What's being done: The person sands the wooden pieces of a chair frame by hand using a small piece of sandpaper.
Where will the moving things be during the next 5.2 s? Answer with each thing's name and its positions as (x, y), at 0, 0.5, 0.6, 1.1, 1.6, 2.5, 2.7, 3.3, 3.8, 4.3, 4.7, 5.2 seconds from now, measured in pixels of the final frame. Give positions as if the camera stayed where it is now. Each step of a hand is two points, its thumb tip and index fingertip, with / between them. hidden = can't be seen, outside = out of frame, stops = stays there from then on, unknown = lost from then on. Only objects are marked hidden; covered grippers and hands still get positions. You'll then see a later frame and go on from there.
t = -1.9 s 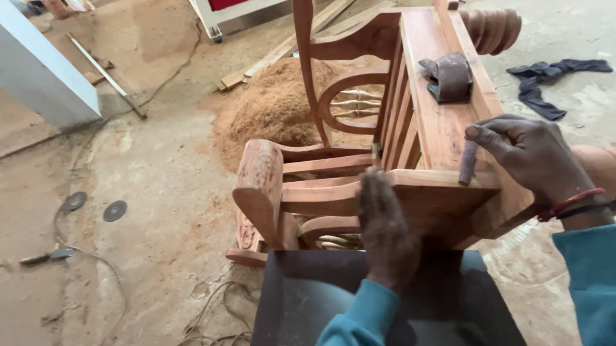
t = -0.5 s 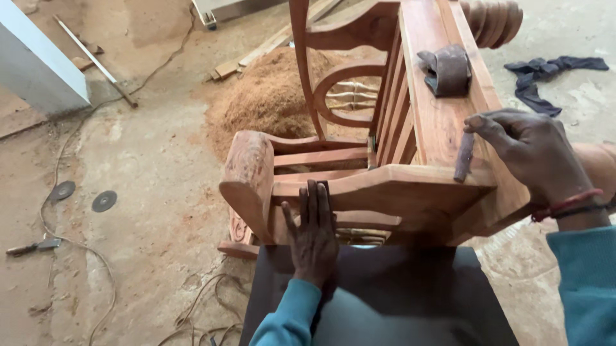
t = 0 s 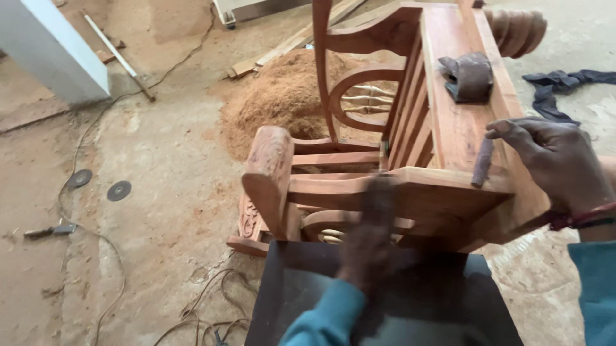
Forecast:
small piece of sandpaper: (379, 184) (365, 182) (319, 191) (343, 186) (328, 184) (347, 192) (316, 188) (329, 186) (300, 191) (330, 201) (312, 200) (304, 182)
left hand: (384, 228)/(387, 185) (383, 209)/(371, 175) (321, 220)/(330, 183) (355, 214)/(352, 179) (326, 203)/(327, 173) (338, 220)/(342, 184) (318, 219)/(317, 187) (327, 220)/(327, 181) (304, 218)/(304, 184) (326, 220)/(323, 185) (322, 225)/(312, 191) (317, 216)/(305, 185)
right hand: (501, 127)/(498, 128) (499, 126)/(494, 131) (496, 124)/(493, 131) (496, 130)/(496, 133) (501, 131)/(498, 136) (497, 138)/(496, 140) (497, 134)/(495, 133) (491, 142)/(491, 157) (483, 137)/(488, 138) (481, 141)/(485, 138) (485, 138)/(487, 136) (493, 135)/(485, 153)

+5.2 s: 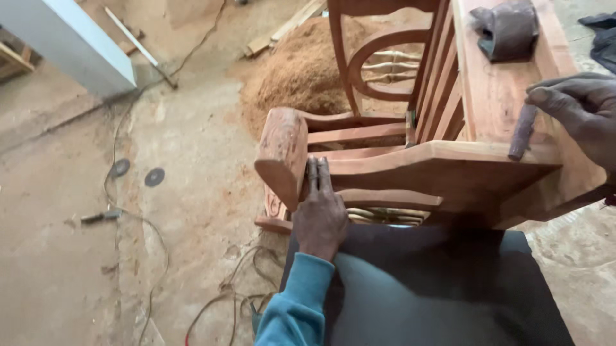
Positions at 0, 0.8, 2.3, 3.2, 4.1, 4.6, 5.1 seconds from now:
small piece of sandpaper: (317, 166) (317, 175) (324, 171) (321, 174) (332, 175) (320, 162) (350, 181)
left hand: (332, 202)/(319, 170) (325, 203)/(319, 163) (327, 204)/(326, 162) (332, 202)/(325, 159) (334, 202)/(330, 156) (332, 202)/(324, 165) (350, 220)/(344, 176)
right hand: (534, 102)/(523, 124) (535, 103)/(526, 129) (537, 99)/(532, 107) (544, 100)/(539, 101) (543, 100)/(538, 100) (542, 95)/(535, 100) (540, 99)/(534, 105)

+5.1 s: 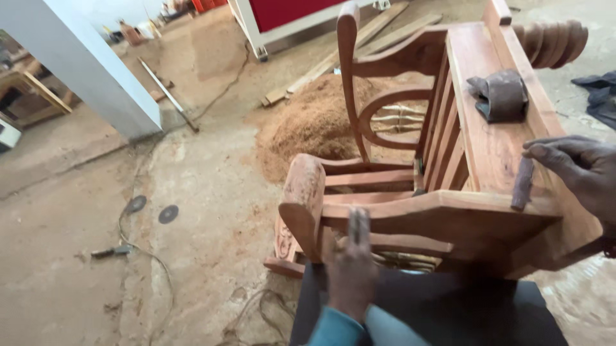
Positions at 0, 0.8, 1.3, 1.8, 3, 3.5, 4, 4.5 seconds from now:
small piece of sandpaper: (358, 215) (343, 208) (350, 212) (389, 203) (325, 206) (329, 206) (329, 206) (347, 206)
left hand: (358, 254)/(352, 211) (351, 235)/(353, 193) (362, 238)/(353, 201) (400, 241)/(387, 205) (327, 243)/(332, 201) (334, 241)/(335, 226) (329, 237)/(328, 203) (359, 240)/(353, 197)
right hand: (534, 146)/(530, 150) (537, 151)/(535, 155) (524, 150)/(527, 150) (517, 153)/(517, 149) (534, 142)/(529, 149) (548, 141)/(539, 146) (547, 143)/(540, 151) (541, 145)/(539, 145)

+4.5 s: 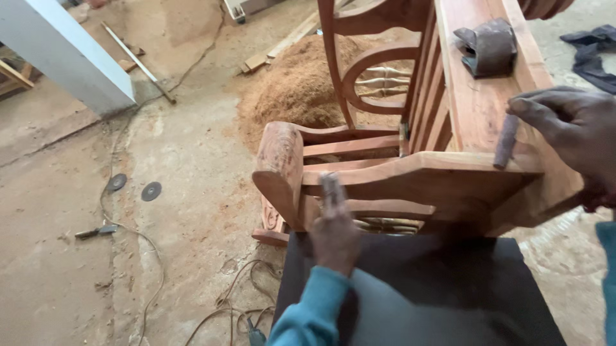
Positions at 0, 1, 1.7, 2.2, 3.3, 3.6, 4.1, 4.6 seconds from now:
small piece of sandpaper: (329, 181) (407, 160) (376, 182) (406, 155) (411, 171) (409, 170) (407, 171) (399, 156)
left hand: (343, 214)/(335, 171) (408, 190)/(394, 141) (378, 218)/(378, 171) (413, 187)/(407, 149) (415, 215)/(409, 163) (414, 215)/(407, 164) (414, 219)/(406, 166) (403, 186)/(402, 142)
right hand: (521, 107)/(520, 108) (519, 110)/(519, 106) (524, 106)/(521, 103) (522, 109)/(516, 106) (519, 120)/(517, 112) (522, 118)/(518, 111) (524, 113)/(520, 106) (523, 106)/(519, 100)

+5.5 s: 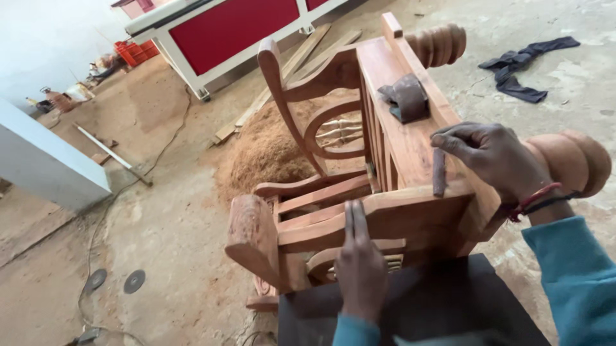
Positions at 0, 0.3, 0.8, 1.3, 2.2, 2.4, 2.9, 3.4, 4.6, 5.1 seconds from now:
small piece of sandpaper: (353, 209) (347, 210) (348, 217) (307, 224) (300, 234) (360, 204) (362, 200) (367, 199) (313, 226) (330, 218)
left hand: (363, 243)/(350, 204) (357, 248)/(344, 202) (363, 259)/(346, 211) (314, 253)/(306, 213) (307, 263)/(303, 222) (370, 243)/(355, 202) (375, 238)/(360, 196) (374, 239)/(365, 198) (326, 252)/(317, 217) (351, 241)/(335, 207)

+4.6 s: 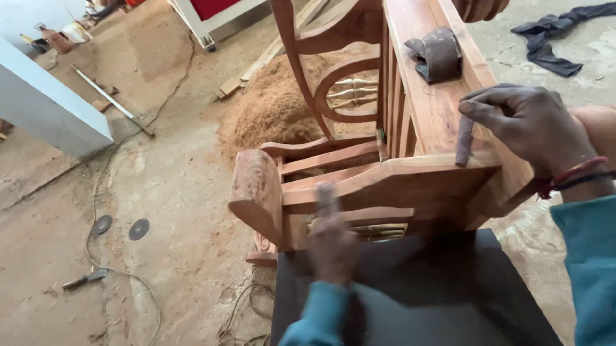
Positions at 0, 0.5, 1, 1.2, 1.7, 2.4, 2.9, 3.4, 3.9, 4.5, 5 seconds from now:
small piece of sandpaper: (325, 192) (344, 185) (355, 180) (315, 197) (306, 197) (367, 165) (369, 168) (379, 166) (376, 168) (314, 191) (303, 195)
left hand: (336, 220)/(329, 183) (364, 209)/(350, 173) (368, 208)/(354, 169) (320, 226)/(320, 187) (319, 228)/(316, 184) (389, 206)/(365, 160) (384, 214)/(369, 168) (384, 206)/(379, 160) (379, 211)/(376, 168) (327, 226)/(326, 202) (303, 229)/(307, 191)
right hand: (472, 110)/(472, 105) (470, 109)/(471, 103) (463, 111)/(464, 105) (472, 105)/(469, 101) (474, 103)/(471, 98) (459, 102)/(458, 99) (463, 106)/(465, 98) (470, 104)/(468, 100) (472, 108)/(470, 103) (488, 102)/(486, 98) (492, 100)/(489, 97)

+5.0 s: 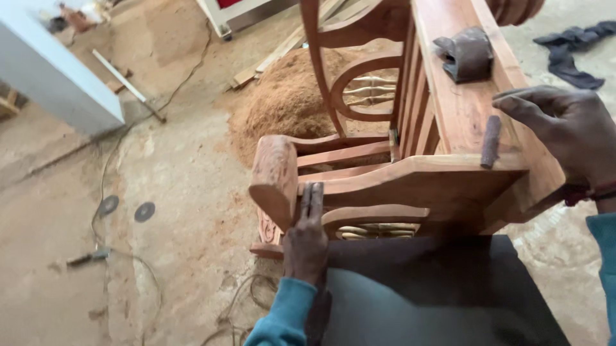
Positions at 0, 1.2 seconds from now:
small piece of sandpaper: (311, 190) (393, 169)
left hand: (309, 224)/(315, 187) (411, 203)/(394, 161)
right hand: (507, 103)/(503, 101) (483, 123)/(487, 114)

